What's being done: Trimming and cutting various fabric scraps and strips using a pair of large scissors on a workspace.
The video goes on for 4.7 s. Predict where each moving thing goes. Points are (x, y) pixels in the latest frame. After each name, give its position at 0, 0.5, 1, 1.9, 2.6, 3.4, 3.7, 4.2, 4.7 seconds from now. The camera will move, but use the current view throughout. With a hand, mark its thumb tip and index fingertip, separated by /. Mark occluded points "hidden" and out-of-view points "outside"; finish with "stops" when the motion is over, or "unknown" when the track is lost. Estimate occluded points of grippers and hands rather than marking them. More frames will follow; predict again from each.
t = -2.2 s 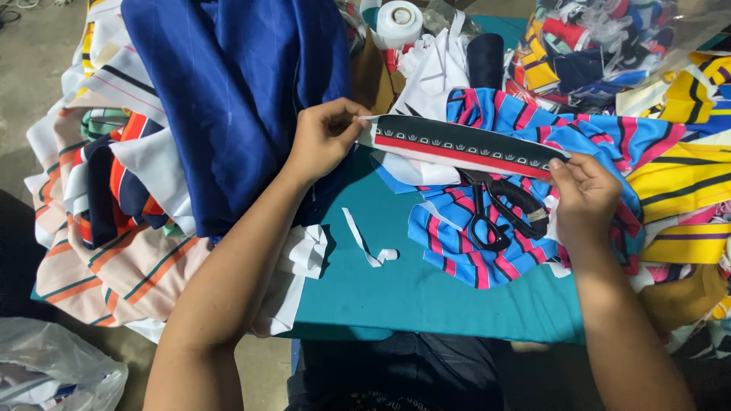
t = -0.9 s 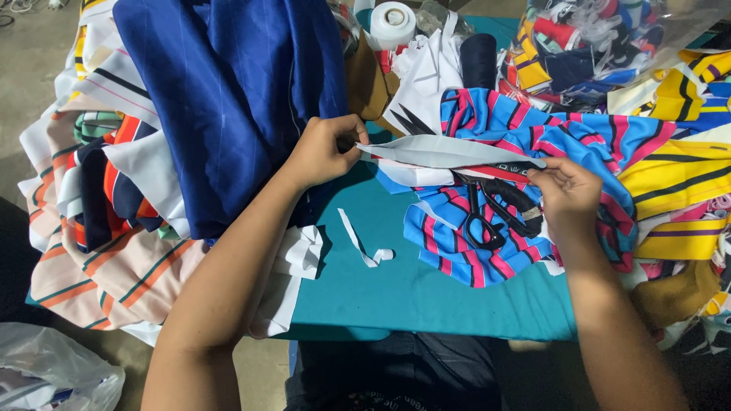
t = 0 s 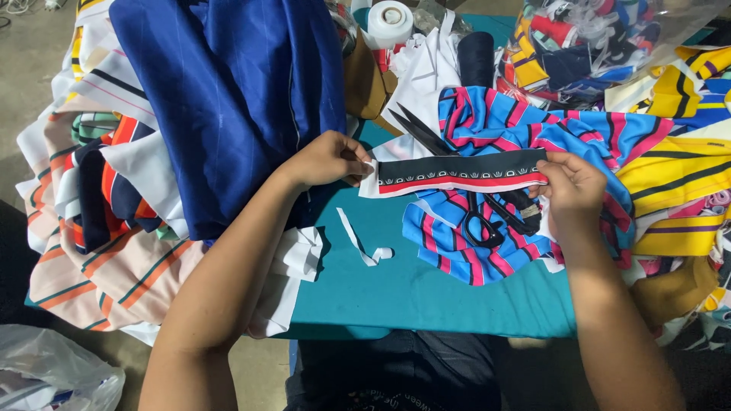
black and red patterned fabric strip: (456, 174) (454, 173) (461, 166) (392, 161) (408, 158) (444, 150) stops
left hand: (371, 170)/(374, 170) (378, 169)/(372, 169) (377, 148)/(377, 150) (375, 148)/(378, 147) (375, 154)/(377, 147) (370, 141)/(374, 149) (375, 151)/(366, 139) (377, 162)/(372, 144) (375, 169)/(366, 165)
right hand: (539, 160)/(542, 154) (538, 161)/(540, 156) (549, 157)/(551, 151) (403, 160)/(407, 149) (437, 127)/(443, 121) (518, 131)/(519, 128) (512, 133)/(518, 124) (521, 129)/(520, 123) (525, 126)/(524, 122)

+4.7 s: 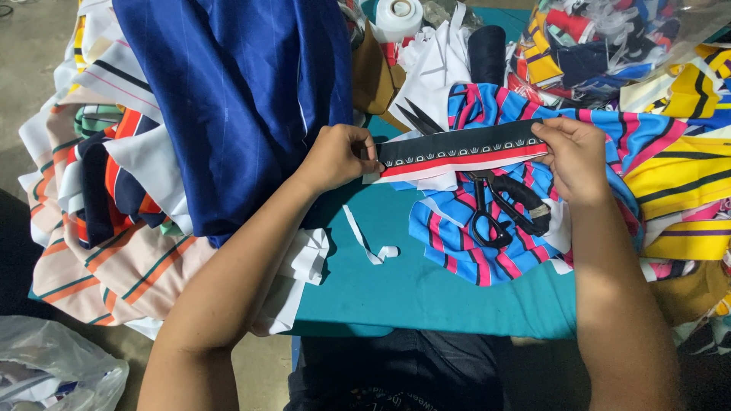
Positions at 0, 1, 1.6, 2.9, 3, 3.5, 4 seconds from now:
left hand: (382, 166)/(373, 162) (380, 156)/(374, 139) (372, 138)/(373, 139) (377, 157)/(370, 161) (376, 157)/(370, 158) (376, 169)/(372, 154) (382, 153)/(375, 149)

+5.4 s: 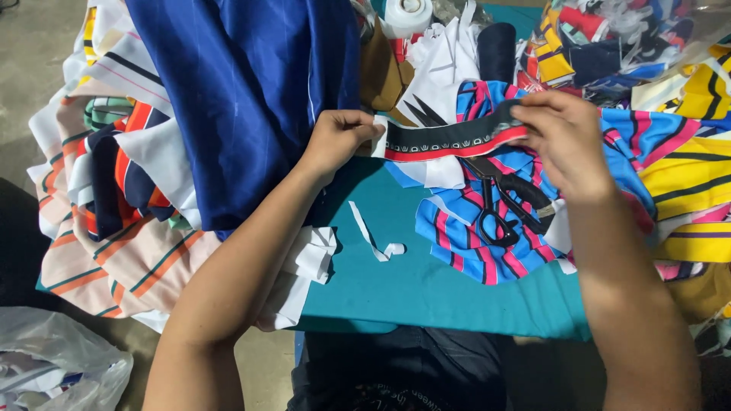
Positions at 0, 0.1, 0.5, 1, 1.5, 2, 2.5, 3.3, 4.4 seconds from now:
black and red patterned fabric strip: (452, 139) (437, 141) (404, 139) (389, 148) (392, 146) (387, 147) (390, 142) (399, 141) (427, 156)
left hand: (381, 127)/(384, 131) (383, 130)/(386, 128) (381, 128)/(384, 130) (386, 133)/(389, 134) (389, 133)/(393, 132) (375, 133)/(388, 131) (384, 126)/(387, 131) (364, 102)/(373, 100) (395, 128)/(402, 136)
right hand: (516, 110)/(513, 100) (483, 106)/(490, 99) (420, 116)/(424, 110) (388, 139)/(392, 135) (394, 134)/(396, 131) (393, 138)/(391, 136) (402, 138)/(401, 122) (410, 161)/(410, 147) (445, 165)/(448, 164)

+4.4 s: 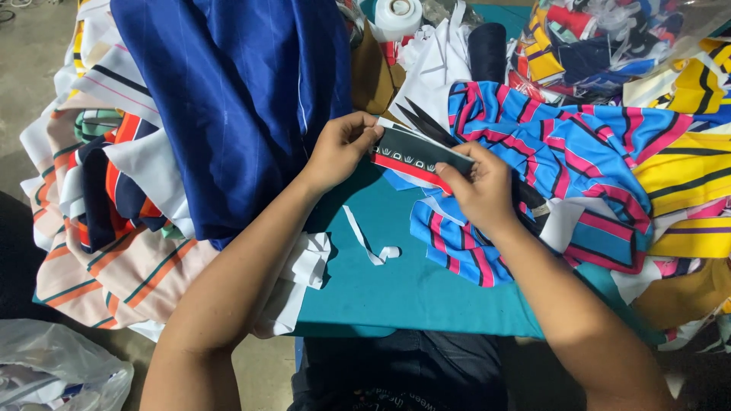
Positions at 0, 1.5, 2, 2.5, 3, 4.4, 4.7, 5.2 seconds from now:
black and red patterned fabric strip: (418, 156) (395, 160) (388, 160) (396, 156) (402, 154) stops
left hand: (386, 129)/(393, 136) (387, 146)/(390, 142) (393, 148)/(389, 146) (394, 157)/(400, 146) (395, 156)/(391, 142) (390, 165)/(395, 137) (392, 170)/(393, 160) (384, 150)/(388, 155)
right hand: (437, 165)/(439, 164) (399, 157)/(401, 153) (401, 157)/(396, 150) (391, 159)/(396, 138) (402, 152)/(411, 148) (400, 162)/(397, 153) (404, 161)/(399, 154) (400, 157)/(397, 155)

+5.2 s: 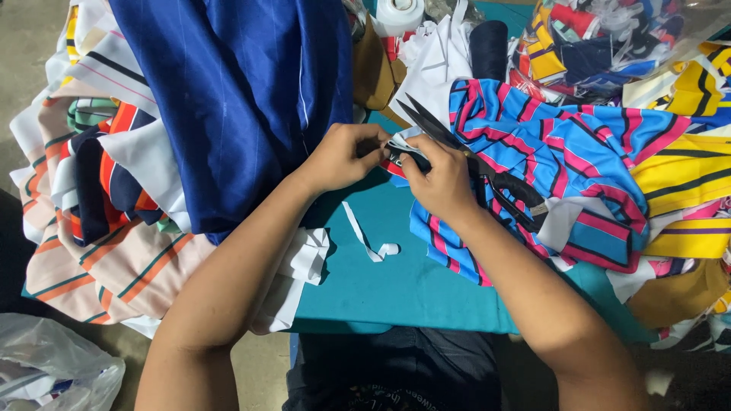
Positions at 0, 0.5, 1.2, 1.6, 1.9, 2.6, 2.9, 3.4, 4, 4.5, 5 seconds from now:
left hand: (385, 147)/(389, 152) (391, 146)/(392, 144) (393, 156)/(396, 149) (389, 155)/(396, 152) (390, 158)/(400, 153) (390, 146)/(397, 139) (390, 145)/(397, 141) (385, 151)/(392, 141) (393, 152)/(398, 131) (394, 147)/(399, 134) (393, 145)/(387, 141)
right hand: (401, 154)/(398, 152) (400, 151)/(397, 160) (404, 145)/(397, 146) (400, 152)/(397, 145) (402, 155)/(399, 146) (408, 151)/(400, 140) (411, 152)/(396, 140) (419, 157)/(395, 144) (402, 154)/(406, 143) stops

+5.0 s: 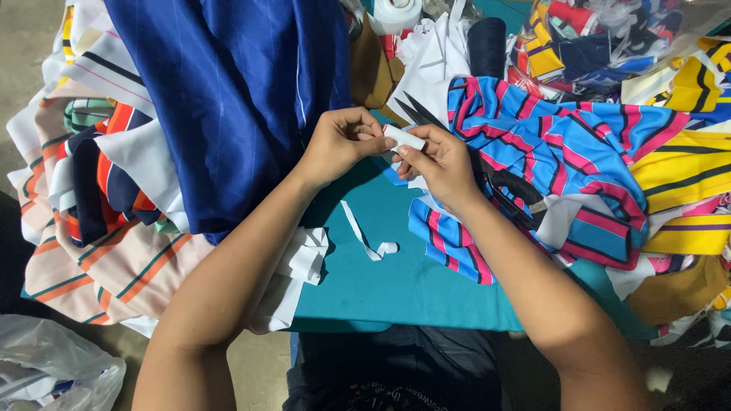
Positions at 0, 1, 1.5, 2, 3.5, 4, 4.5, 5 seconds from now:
black and red patterned fabric strip: (403, 139) (416, 149) (396, 153) (399, 151) (393, 138) (395, 150) (397, 140) (400, 139)
left hand: (392, 143)/(386, 138) (396, 139)/(388, 149) (394, 142)/(402, 150) (395, 144)/(408, 150) (397, 140)/(393, 135) (403, 155)/(402, 135) (392, 144)/(392, 132) (393, 142)/(399, 143)
right hand: (399, 148)/(401, 138) (411, 148)/(406, 141) (394, 161)/(392, 152) (398, 148)/(399, 138) (390, 154)/(395, 142) (396, 169)/(397, 161) (396, 154)/(398, 146) (409, 144)/(401, 134)

